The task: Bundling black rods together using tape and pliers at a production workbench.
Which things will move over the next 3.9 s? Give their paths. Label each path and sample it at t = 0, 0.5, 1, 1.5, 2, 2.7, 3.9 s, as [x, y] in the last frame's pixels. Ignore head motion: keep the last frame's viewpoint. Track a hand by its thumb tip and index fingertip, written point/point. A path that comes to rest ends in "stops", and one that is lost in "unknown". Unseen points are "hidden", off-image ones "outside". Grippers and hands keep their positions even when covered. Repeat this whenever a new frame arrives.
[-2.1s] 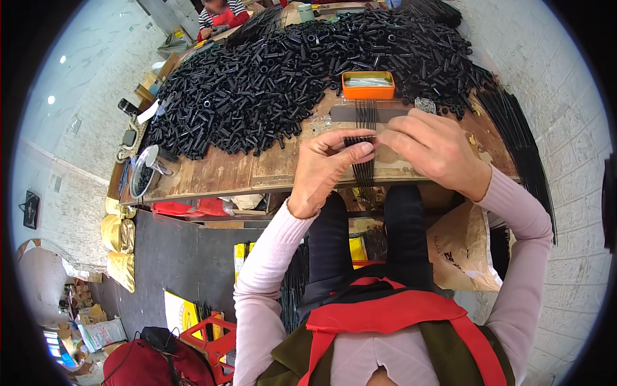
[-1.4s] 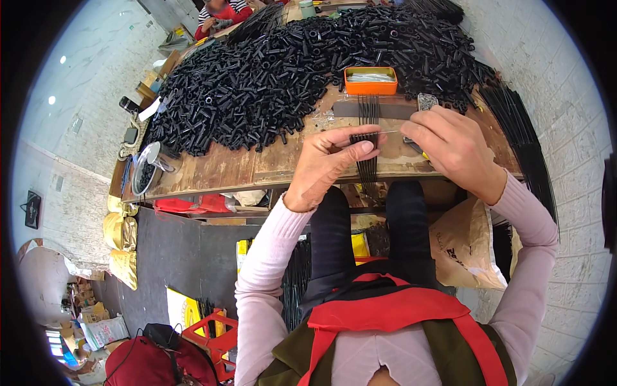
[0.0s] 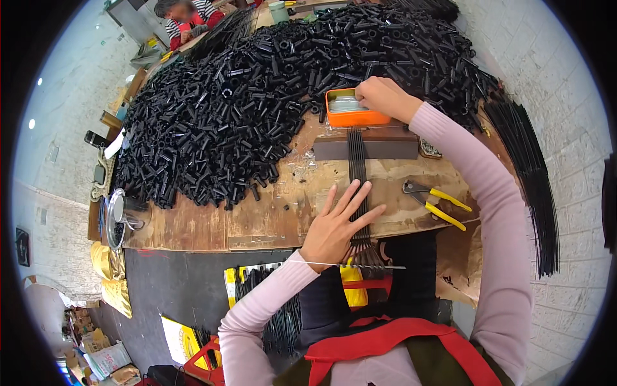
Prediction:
bundle of black umbrella rods: [359, 191] [357, 189] [357, 192] [357, 191] [358, 190] [357, 191] [358, 218]
thin silver wire: [347, 265] [343, 260] [336, 263] [333, 264] [337, 257] [342, 255] [328, 350]
left hand: [357, 232]/[379, 206] [369, 239]/[381, 203] [369, 239]/[379, 204] [369, 239]/[378, 205] [368, 240]/[381, 204] [368, 240]/[380, 204] [345, 239]/[381, 217]
right hand: [361, 97]/[362, 95] [380, 121]/[376, 118] [387, 136]/[381, 130] [388, 140]/[376, 131] [375, 129]/[371, 125] [361, 97]/[361, 97] [366, 103]/[365, 101]

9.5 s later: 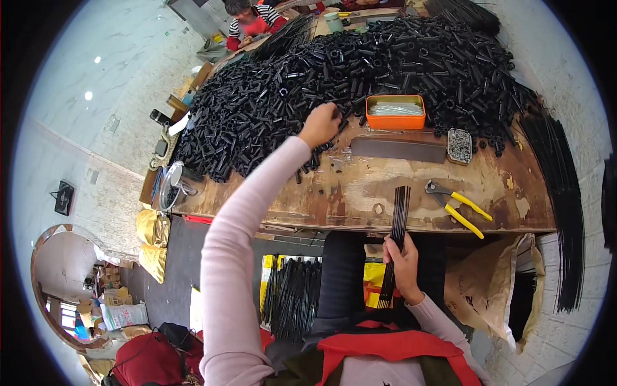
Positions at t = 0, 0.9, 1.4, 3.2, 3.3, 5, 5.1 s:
bundle of black umbrella rods: [396, 243] [394, 245] [392, 247] [364, 343] [364, 344] [361, 346] [361, 348]
black plastic runner sleeve: [335, 114] [337, 121] [338, 127] [311, 282] [311, 282] [316, 290] [316, 289]
left hand: [338, 121]/[338, 114] [352, 124]/[343, 119] [356, 132]/[357, 132] [330, 278]/[340, 275] [329, 278]/[340, 276] [338, 293]/[344, 277] [337, 292]/[343, 277]
right hand: [389, 242]/[387, 240] [387, 236]/[387, 238] [389, 236]/[384, 239] [356, 312]/[355, 306] [355, 312]/[355, 306] [355, 307]/[354, 299] [355, 304]/[352, 297]

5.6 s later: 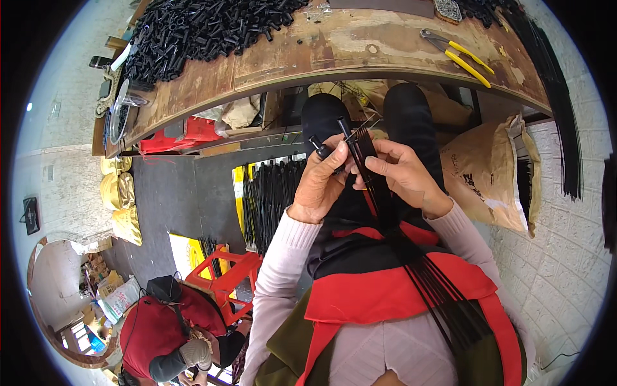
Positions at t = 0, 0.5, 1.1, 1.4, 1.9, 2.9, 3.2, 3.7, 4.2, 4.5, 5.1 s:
thin silver wire: [359, 138] [364, 143] [365, 135] [369, 134] [366, 132] [372, 132] [372, 128] [365, 134] stops
thin silver wire: [353, 134] [359, 138] [361, 132] [365, 131] [362, 129] [368, 129] [367, 126] [358, 131] [360, 130] stops
black plastic runner sleeve: [319, 148] [315, 151] [310, 113] [349, 109] [347, 106] [357, 109] [351, 106] [344, 113] [346, 109] [345, 106] [341, 115]
small black plastic notch cap: [345, 128] [344, 138] [355, 130] [359, 128] [358, 126] hidden hidden hidden hidden hidden hidden
left hand: [337, 143]/[356, 138] [336, 150]/[350, 142] [333, 95]/[348, 76] [364, 110]/[386, 106] [355, 111]/[350, 91] [357, 114]/[361, 95] [355, 116]/[350, 96] [336, 120]/[343, 98] [350, 119]/[345, 98] [354, 120]/[347, 100] [348, 141]/[335, 136]
right hand: [369, 160]/[358, 155] [367, 169]/[357, 164] [372, 162]/[357, 145] [374, 159]/[361, 142] [373, 157]/[360, 138] [379, 156]/[362, 139] [377, 153]/[363, 136] [371, 159]/[357, 143] [372, 157]/[358, 141] [372, 154]/[359, 138] [368, 157]/[354, 141]

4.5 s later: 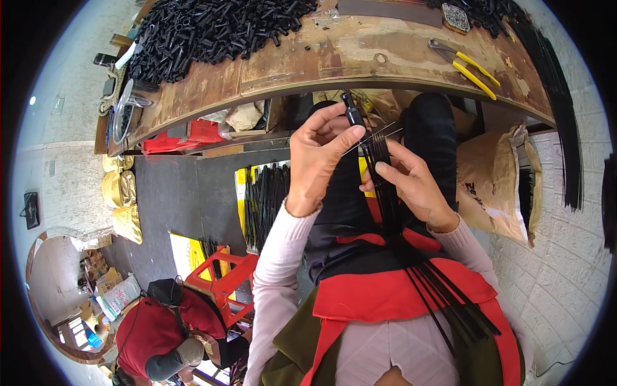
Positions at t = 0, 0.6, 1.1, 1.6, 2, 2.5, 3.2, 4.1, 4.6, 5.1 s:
bundle of black umbrella rods: [392, 230] [391, 228] [393, 229] [392, 225] [358, 190] [358, 172] [357, 170] [358, 177] [361, 180] [357, 160]
thin silver wire: [372, 142] [370, 142] [374, 141] [377, 138] [357, 146] [356, 127] [348, 129] [353, 126] [349, 133] [371, 117]
thin silver wire: [368, 138] [368, 137] [372, 138] [373, 134] [356, 141] [354, 124] [347, 126] [349, 122] [346, 128] [367, 111]
black plastic runner sleeve: [354, 117] [349, 125] [350, 124] [356, 121] [327, 129] [327, 115] [322, 120] [326, 116] [328, 121] [348, 93]
left hand: [362, 131]/[356, 110] [355, 152]/[343, 146] [353, 149]/[335, 135] [359, 155]/[354, 130] [339, 162]/[330, 131] [338, 150]/[333, 116] [338, 151]/[331, 119] [333, 139]/[330, 114] [340, 152]/[341, 117] [364, 137]/[354, 123]
right hand: [378, 166]/[366, 148] [375, 168]/[361, 152] [377, 170]/[361, 150] [377, 168]/[363, 152] [364, 170]/[357, 153] [360, 157]/[355, 150] [356, 156]/[351, 151] [360, 157]/[359, 151] [357, 159]/[353, 153] [370, 143]/[367, 135]

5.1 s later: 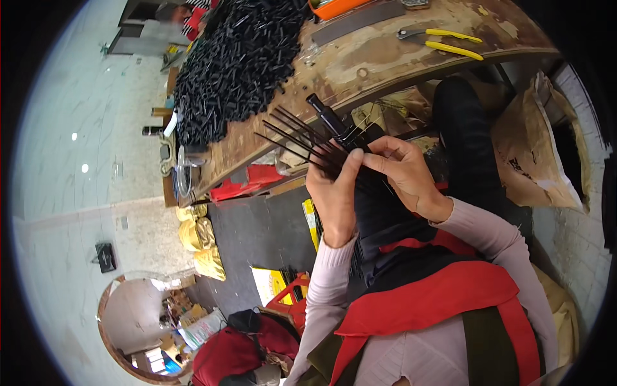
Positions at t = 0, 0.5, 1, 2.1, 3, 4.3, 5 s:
bundle of black umbrella rods: [359, 174] [358, 173] [354, 167] [354, 172] [342, 172] [343, 178] [340, 178]
thin silver wire: [359, 133] [358, 137] [373, 137] [356, 135] [339, 133] [341, 139] [337, 144]
thin silver wire: [354, 129] [354, 133] [368, 134] [351, 130] [335, 130] [337, 136] [333, 142]
black plastic runner sleeve: [332, 121] [335, 123] [344, 122] [330, 121] [314, 122] [316, 133] [313, 139]
left hand: [356, 152]/[346, 144] [354, 151]/[344, 145] [368, 153]/[357, 137] [353, 149]/[345, 144] [336, 147]/[328, 145] [347, 150]/[337, 144] [344, 157]/[346, 149]
right hand: [366, 155]/[364, 149] [366, 159]/[364, 151] [344, 124]/[312, 97] [364, 164]/[366, 151] [353, 154]/[353, 151] [357, 162]/[359, 157] [356, 164]/[354, 165]

